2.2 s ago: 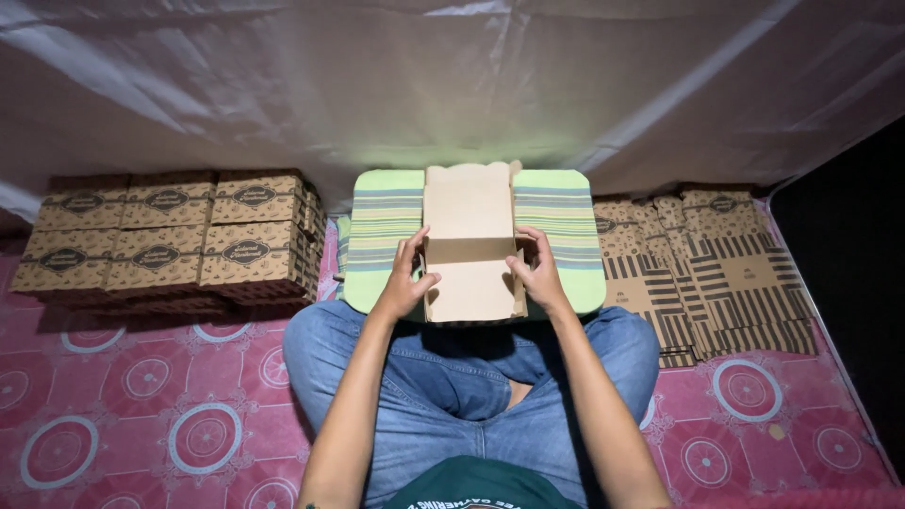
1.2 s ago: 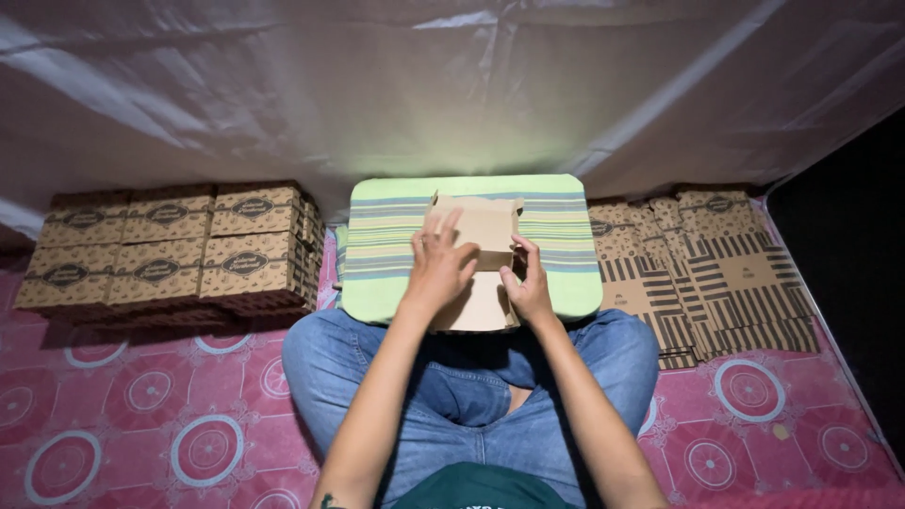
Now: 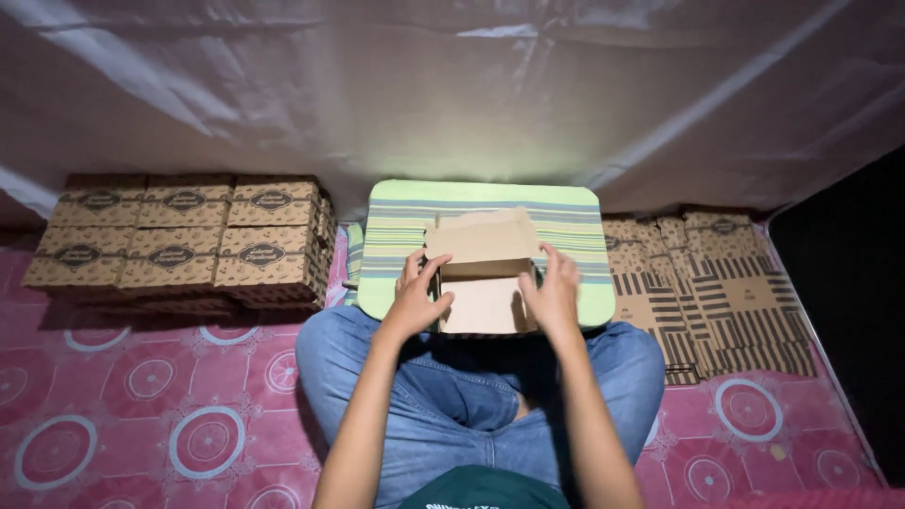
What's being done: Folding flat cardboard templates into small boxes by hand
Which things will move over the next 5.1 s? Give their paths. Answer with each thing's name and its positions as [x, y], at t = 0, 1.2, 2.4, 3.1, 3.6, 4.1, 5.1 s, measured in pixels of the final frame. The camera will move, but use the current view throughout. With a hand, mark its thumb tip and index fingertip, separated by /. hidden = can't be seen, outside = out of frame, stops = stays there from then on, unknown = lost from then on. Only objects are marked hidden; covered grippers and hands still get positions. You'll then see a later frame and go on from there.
brown printed cardboard box: [484, 273] [502, 278] [501, 279] [500, 280] [501, 280] [506, 284] [494, 264]
left hand: [454, 296]/[451, 255] [442, 291]/[435, 267] [448, 288]/[439, 270] [446, 288]/[438, 271] [449, 290]/[440, 270] [452, 290]/[443, 274] [448, 272]/[444, 254]
right hand: [525, 271]/[541, 243] [463, 285]/[460, 285] [462, 292]/[460, 292] [460, 293]/[457, 293] [452, 298]/[453, 289] [454, 291]/[457, 293] [527, 283]/[534, 272]

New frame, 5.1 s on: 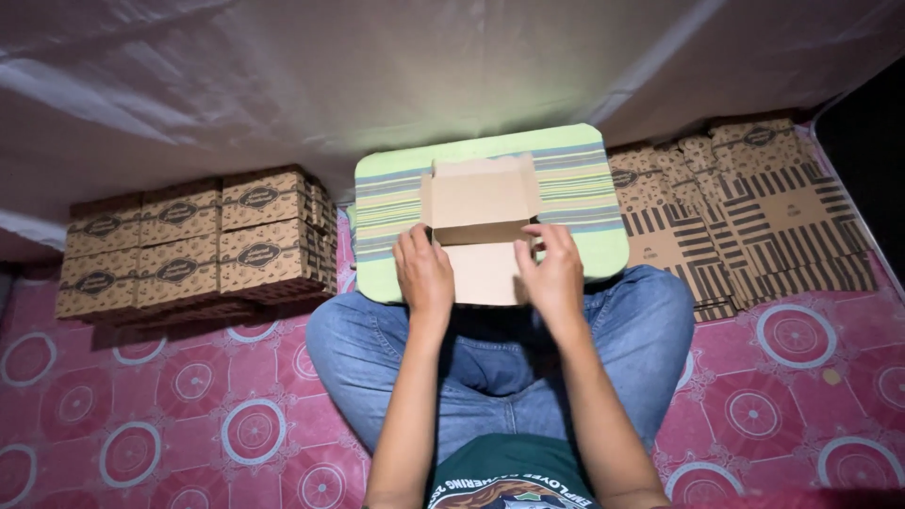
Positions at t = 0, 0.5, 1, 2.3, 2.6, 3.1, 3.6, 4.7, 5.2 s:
brown printed cardboard box: [482, 233] [479, 228] [486, 229] [478, 233] [477, 232] [482, 247] [490, 255] [487, 258] [490, 267]
left hand: [437, 248]/[429, 231] [520, 232]/[513, 232] [524, 249]/[522, 246] [491, 261]/[503, 244] [402, 223]/[394, 214] [419, 215]/[409, 190] [418, 214]/[417, 182] [419, 219]/[421, 191] [420, 225]/[433, 199]
right hand: [519, 248]/[524, 235] [534, 247]/[543, 231] [533, 239]/[543, 231] [517, 245]/[526, 234] [531, 224]/[534, 197] [535, 209]/[547, 180] [551, 203]/[554, 184] [550, 204]/[552, 170] [547, 206]/[534, 195]

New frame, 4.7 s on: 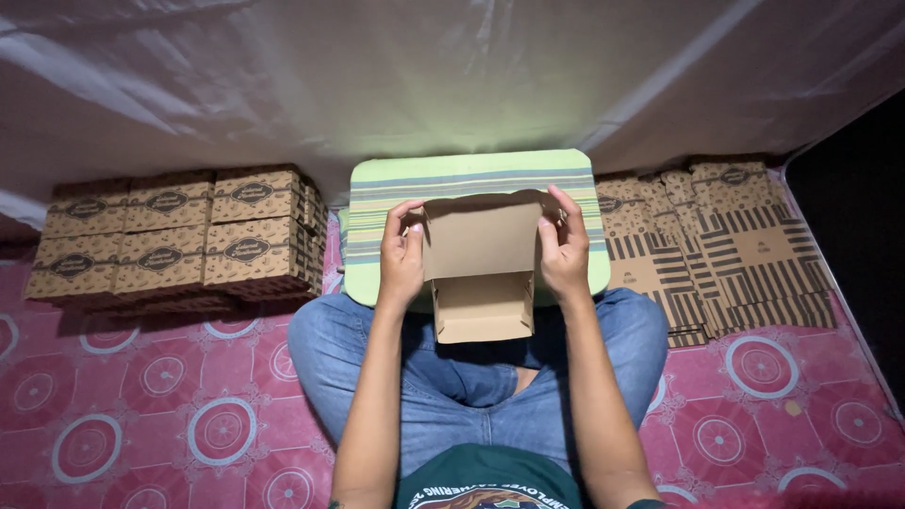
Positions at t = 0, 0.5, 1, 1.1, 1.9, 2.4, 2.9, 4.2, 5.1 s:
brown printed cardboard box: [481, 267] [483, 276] [501, 286] stops
left hand: [416, 225]/[421, 198] [417, 231]/[432, 206] [449, 246]/[469, 225] [461, 253]/[482, 232] [471, 249]/[455, 220] [471, 248]/[459, 224] [473, 248]/[470, 233] [468, 255]/[468, 244] [473, 261]/[471, 254]
right hand: [544, 220]/[548, 187] [541, 221]/[530, 210] [482, 247]/[485, 235] [472, 249]/[479, 238] [487, 252]/[482, 243] [480, 254]/[480, 245] [473, 256]/[481, 244] [472, 256]/[480, 253] [470, 249]/[472, 248]

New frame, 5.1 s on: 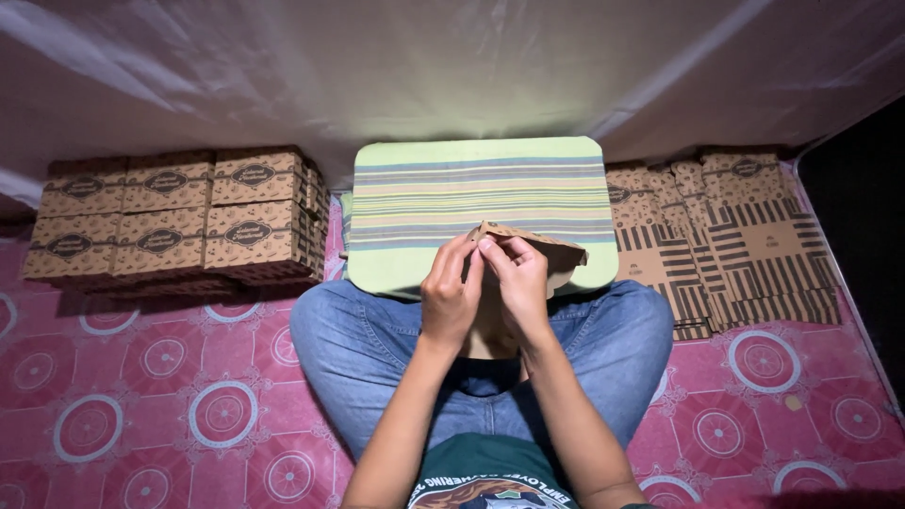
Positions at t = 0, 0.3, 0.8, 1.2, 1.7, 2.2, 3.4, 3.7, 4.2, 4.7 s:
brown printed cardboard box: [512, 283] [512, 284] [509, 283] [511, 284] [507, 287] [507, 287] [506, 288] [505, 288] [503, 287] [478, 286]
left hand: [480, 251]/[479, 244] [477, 247]/[480, 242] [475, 248]/[476, 245] [480, 248]/[479, 244] [484, 241]/[481, 227] [485, 242]/[487, 235] [483, 252]/[481, 243] [479, 249]/[476, 235] [472, 242]/[473, 227] [415, 230]/[414, 219]
right hand: [477, 239]/[479, 238] [479, 240]/[481, 239] [482, 241]/[477, 240] [482, 241]/[483, 239] [489, 244]/[493, 240] [493, 241]/[498, 237] [484, 244]/[484, 246] [482, 246]/[484, 244] [480, 247]/[482, 242] [521, 271]/[524, 268]

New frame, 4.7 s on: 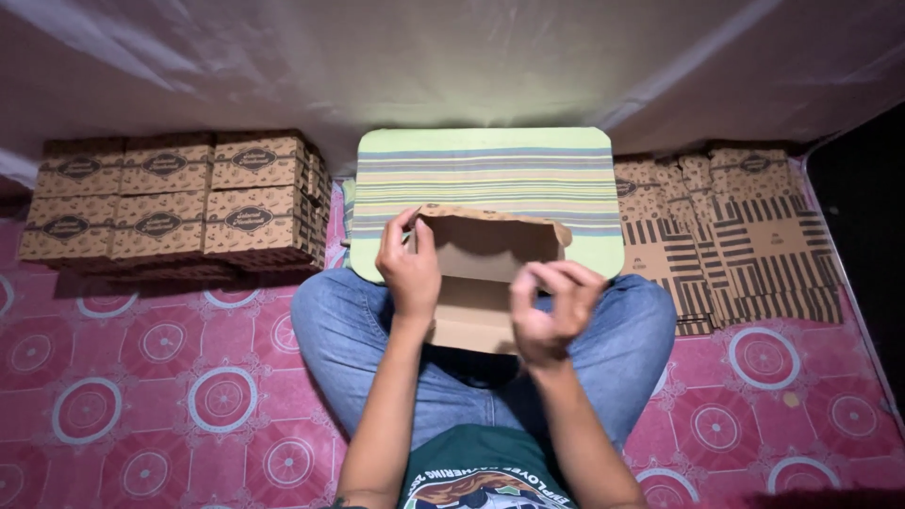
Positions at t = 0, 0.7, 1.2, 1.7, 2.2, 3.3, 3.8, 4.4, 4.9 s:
brown printed cardboard box: [484, 280] [498, 281] [482, 290] [486, 291] [487, 292] [490, 289] [491, 286] [497, 289] [496, 205]
left hand: [421, 221]/[420, 210] [481, 237]/[478, 233] [487, 257]/[485, 247] [504, 260]/[503, 254] [503, 259]/[503, 252] [500, 258]/[508, 244] [513, 275]/[523, 258] [436, 220]/[442, 204] [440, 168]/[444, 145]
right hand: [528, 266]/[532, 263] [543, 241]/[544, 233] [511, 255]/[510, 251] [512, 251]/[513, 249] [515, 252]/[511, 251] [508, 256]/[511, 244] [537, 254]/[545, 241] [570, 230]/[573, 213] [564, 166]/[552, 144]

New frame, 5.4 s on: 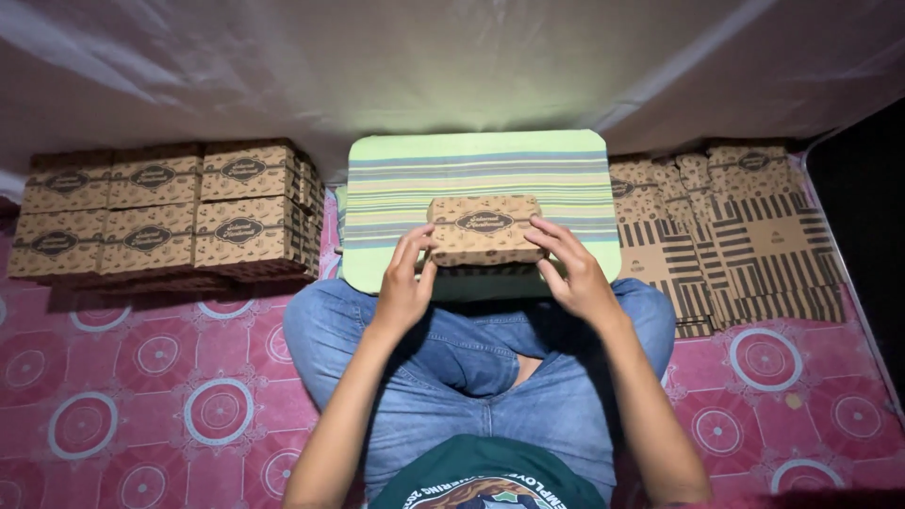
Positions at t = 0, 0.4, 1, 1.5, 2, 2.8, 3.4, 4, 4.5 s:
left hand: [433, 258]/[438, 242] [436, 271]/[440, 252] [433, 279]/[438, 264] stops
right hand: [541, 259]/[524, 234] [538, 271]/[522, 244] [535, 275]/[521, 255] [541, 273]/[524, 256] [540, 274]/[525, 256] [542, 273]/[537, 259] [533, 273]/[531, 247] [547, 269]/[533, 251] [541, 275]/[534, 259]

